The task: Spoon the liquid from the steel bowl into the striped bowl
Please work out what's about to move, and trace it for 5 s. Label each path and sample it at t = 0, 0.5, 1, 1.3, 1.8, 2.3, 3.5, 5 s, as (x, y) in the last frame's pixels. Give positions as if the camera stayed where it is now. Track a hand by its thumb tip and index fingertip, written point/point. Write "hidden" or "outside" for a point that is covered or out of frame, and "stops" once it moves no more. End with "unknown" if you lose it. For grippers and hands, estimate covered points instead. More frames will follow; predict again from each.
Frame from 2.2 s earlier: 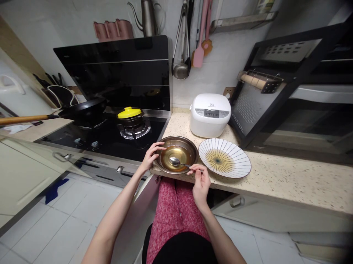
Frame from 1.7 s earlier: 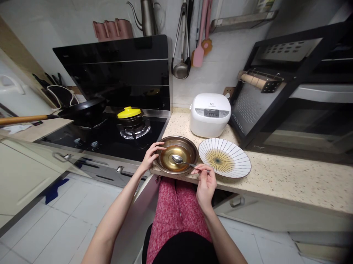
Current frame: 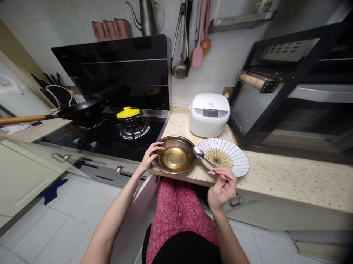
metal spoon: (206, 160) (185, 164) (183, 164) (183, 165) (191, 161) (211, 159) (193, 162) (185, 164)
right hand: (224, 175)/(217, 174) (197, 170)/(191, 172) (194, 168)/(189, 169) (198, 168)/(192, 170) (210, 169)/(204, 170) (230, 171)/(224, 171) (210, 173)/(204, 173) (195, 168)/(190, 169)

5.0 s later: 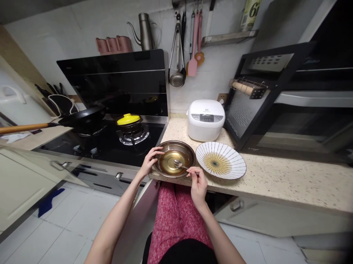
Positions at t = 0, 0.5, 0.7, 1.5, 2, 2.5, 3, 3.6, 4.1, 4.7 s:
metal spoon: (184, 167) (182, 169) (182, 167) (182, 169) (185, 170) (187, 170) (188, 163) (194, 161) (192, 163) (206, 164)
right hand: (194, 171)/(189, 173) (193, 169)/(189, 172) (196, 170)/(190, 172) (196, 170)/(191, 171) (199, 172)/(193, 172) (201, 172)/(195, 173) (202, 165)/(197, 167) (208, 162)/(203, 164) (207, 166)/(202, 168) (224, 170)/(218, 171)

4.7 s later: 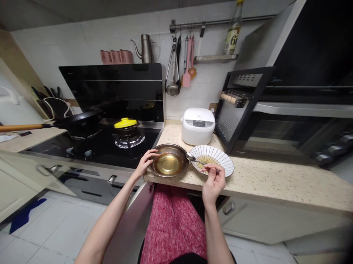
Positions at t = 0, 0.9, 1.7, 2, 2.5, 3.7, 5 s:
metal spoon: (198, 162) (203, 161) (180, 168) (179, 168) (177, 168) (182, 165) (205, 164)
right hand: (214, 167)/(209, 169) (209, 170)/(203, 168) (189, 170)/(184, 171) (188, 169)/(183, 172) (190, 168)/(184, 171) (198, 170)/(192, 173) (211, 172)/(206, 171)

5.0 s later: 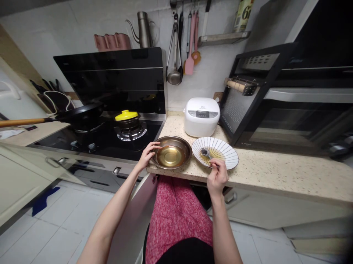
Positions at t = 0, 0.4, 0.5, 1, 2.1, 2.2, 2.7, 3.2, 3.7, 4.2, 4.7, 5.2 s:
metal spoon: (208, 156) (210, 157) (206, 156) (182, 159) (179, 161) (179, 161) (182, 160) (186, 158) (205, 154) (211, 159) (209, 158) (182, 160)
right hand: (215, 164)/(209, 163) (218, 166)/(213, 164) (222, 167)/(217, 166) (194, 162)/(188, 164) (194, 163)/(189, 166) (195, 164)/(189, 167) (198, 165)/(192, 167) (203, 163)/(197, 164) (223, 160)/(216, 161) (216, 163)/(213, 164) (217, 166)/(212, 165) (192, 165)/(187, 167)

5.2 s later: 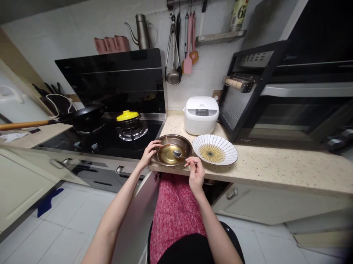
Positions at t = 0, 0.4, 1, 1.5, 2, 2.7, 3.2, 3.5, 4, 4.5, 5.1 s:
metal spoon: (183, 157) (181, 159) (180, 158) (182, 157) (189, 155) (215, 154) (212, 154) (213, 155) (212, 155) (210, 155) (184, 158)
right hand: (192, 161)/(188, 163) (189, 160)/(185, 162) (192, 161)/(186, 163) (195, 161)/(189, 164) (204, 161)/(198, 163) (229, 160)/(222, 161) (218, 163)/(212, 160) (220, 163)/(213, 160) (220, 163)/(215, 161) (219, 165)/(213, 164) (194, 162)/(189, 164)

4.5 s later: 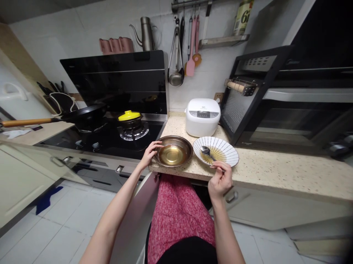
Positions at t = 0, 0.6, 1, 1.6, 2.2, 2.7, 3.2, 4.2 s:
metal spoon: (211, 157) (185, 160) (182, 161) (180, 159) (184, 158) (195, 155) (212, 156) (210, 156)
right hand: (220, 168)/(213, 166) (195, 164)/(190, 166) (191, 162)/(186, 164) (190, 162)/(186, 165) (197, 163)/(191, 166) (211, 162)/(205, 164) (229, 163)/(222, 164) (218, 166)/(211, 164)

